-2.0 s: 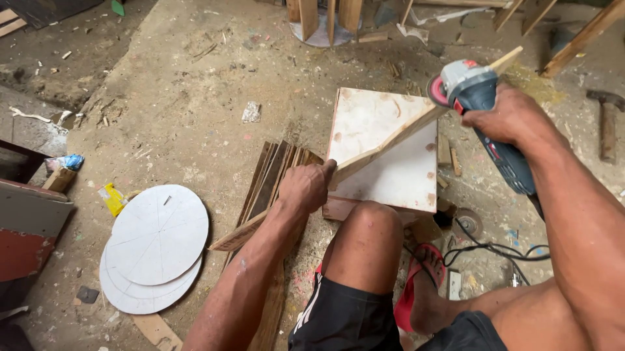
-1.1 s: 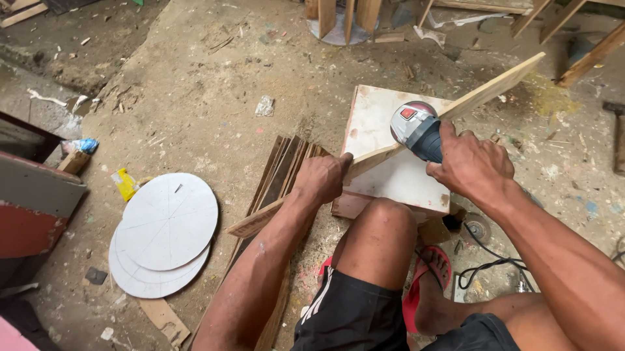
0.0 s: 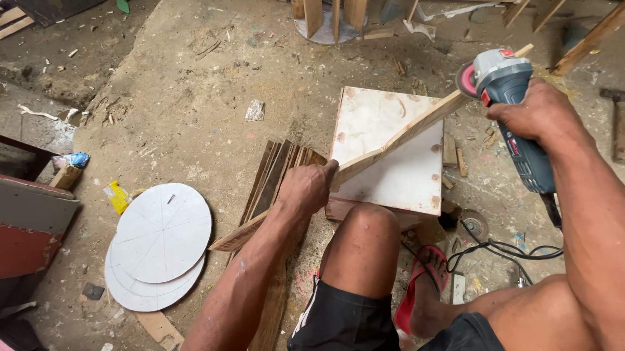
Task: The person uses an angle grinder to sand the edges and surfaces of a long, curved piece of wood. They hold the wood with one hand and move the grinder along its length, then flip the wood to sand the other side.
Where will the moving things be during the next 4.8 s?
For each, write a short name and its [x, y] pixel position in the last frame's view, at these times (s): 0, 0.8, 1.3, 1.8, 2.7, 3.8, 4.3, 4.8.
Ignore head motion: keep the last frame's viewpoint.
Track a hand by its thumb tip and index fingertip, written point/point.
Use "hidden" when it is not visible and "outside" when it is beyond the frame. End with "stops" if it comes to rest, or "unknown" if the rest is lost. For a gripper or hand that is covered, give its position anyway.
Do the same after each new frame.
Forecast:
left hand: [323, 178]/[327, 175] [322, 177]/[324, 174] [306, 142]/[308, 147] [313, 168]/[312, 141] [314, 170]/[318, 140] [314, 156]/[314, 149] [319, 165]/[325, 155] [366, 200]/[365, 176]
right hand: [491, 118]/[518, 103] [488, 121]/[518, 107] [561, 110]/[567, 103] [481, 154]/[503, 137] [418, 172]/[434, 132] [543, 120]/[565, 111] [615, 121]/outside [485, 186]/[512, 137]

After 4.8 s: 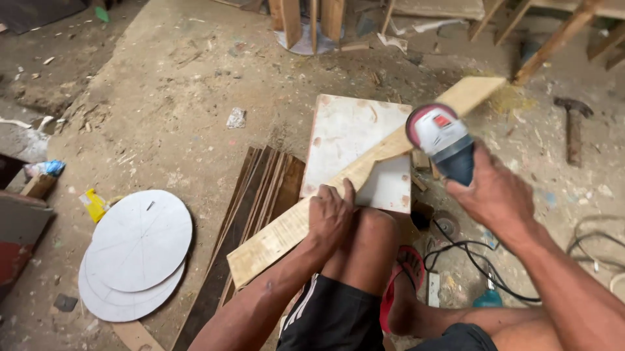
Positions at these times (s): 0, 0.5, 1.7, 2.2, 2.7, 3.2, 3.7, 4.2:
left hand: [346, 199]/[345, 176] [342, 194]/[343, 175] [339, 191]/[348, 172] [341, 198]/[350, 174] [336, 200]/[352, 177] [367, 204]/[353, 182] [352, 131]/[341, 122] [311, 93]/[311, 89]
right hand: [454, 183]/[477, 138] [413, 191]/[426, 143] [488, 165]/[506, 147] [536, 137]/[553, 126] [574, 120]/[584, 117] outside/[613, 152] outside/[613, 173] [622, 177]/[605, 166]

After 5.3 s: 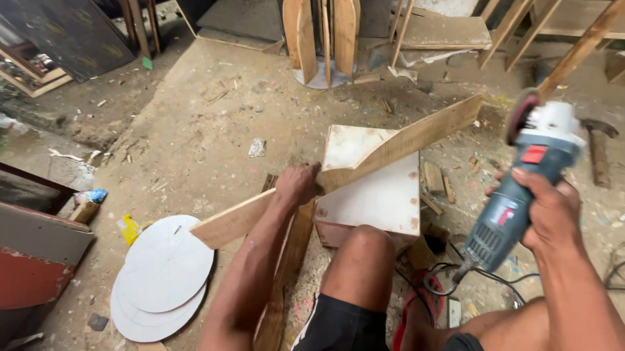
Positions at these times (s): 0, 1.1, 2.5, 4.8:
left hand: [322, 189]/[314, 173] [318, 180]/[320, 183] [317, 188]/[327, 183] [312, 178]/[311, 165]
right hand: [521, 176]/[521, 163] [429, 163]/[449, 154] [428, 163]/[455, 153] [470, 150]/[483, 139]

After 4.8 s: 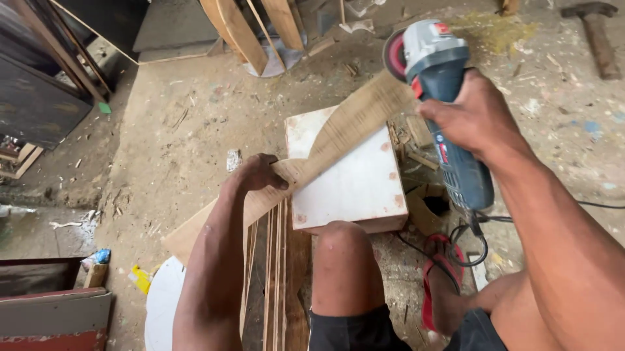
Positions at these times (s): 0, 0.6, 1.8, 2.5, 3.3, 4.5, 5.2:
left hand: [281, 186]/[278, 171] [287, 178]/[284, 167] [290, 183]/[289, 183] [287, 186]/[291, 173] [289, 188]/[291, 169] [291, 189]/[294, 168] [285, 203]/[286, 204]
right hand: [423, 109]/[435, 89] [398, 132]/[421, 113] [421, 116]/[446, 96] [520, 41]/[538, 39] [487, 67]/[508, 55] [520, 54]/[545, 47] [394, 133]/[415, 106]

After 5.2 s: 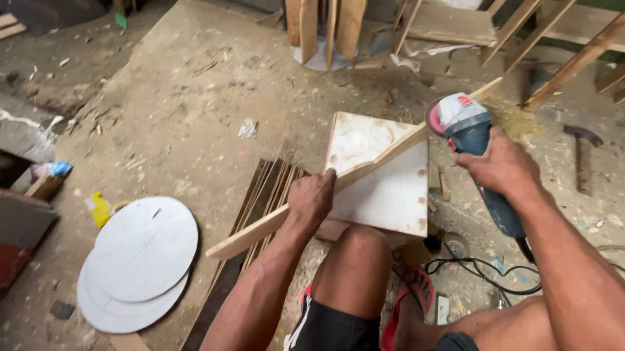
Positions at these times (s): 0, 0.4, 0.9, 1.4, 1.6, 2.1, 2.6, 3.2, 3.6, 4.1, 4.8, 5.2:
right hand: [461, 164]/[485, 150] [452, 157]/[475, 146] [425, 175]/[445, 148] [403, 188]/[417, 149] [404, 186]/[419, 146] [404, 189]/[418, 148] [416, 177]/[433, 140] [462, 147]/[490, 134] [457, 152]/[482, 134] [457, 153]/[484, 138] [407, 191]/[418, 145] [432, 169]/[452, 140]

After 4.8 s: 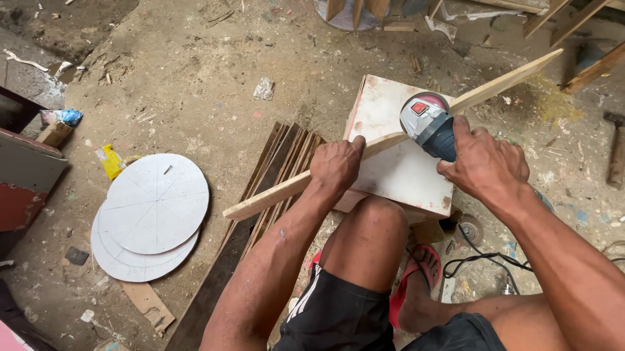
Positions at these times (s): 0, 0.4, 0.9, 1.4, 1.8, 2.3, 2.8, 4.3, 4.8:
left hand: [349, 153]/[351, 151] [350, 151]/[351, 151] [347, 155]/[348, 154] [345, 137]/[354, 119] [321, 134]/[326, 121] [321, 124]/[322, 123] [330, 135]/[329, 132] [322, 134]/[327, 117] [321, 146]/[320, 122]
right hand: [442, 165]/[463, 114] [474, 144]/[502, 112] [521, 122]/[554, 113] [503, 143]/[529, 105] [573, 141]/[595, 129] [512, 149]/[535, 130] [495, 143]/[522, 138] [513, 150]/[541, 135] [435, 163]/[455, 132]

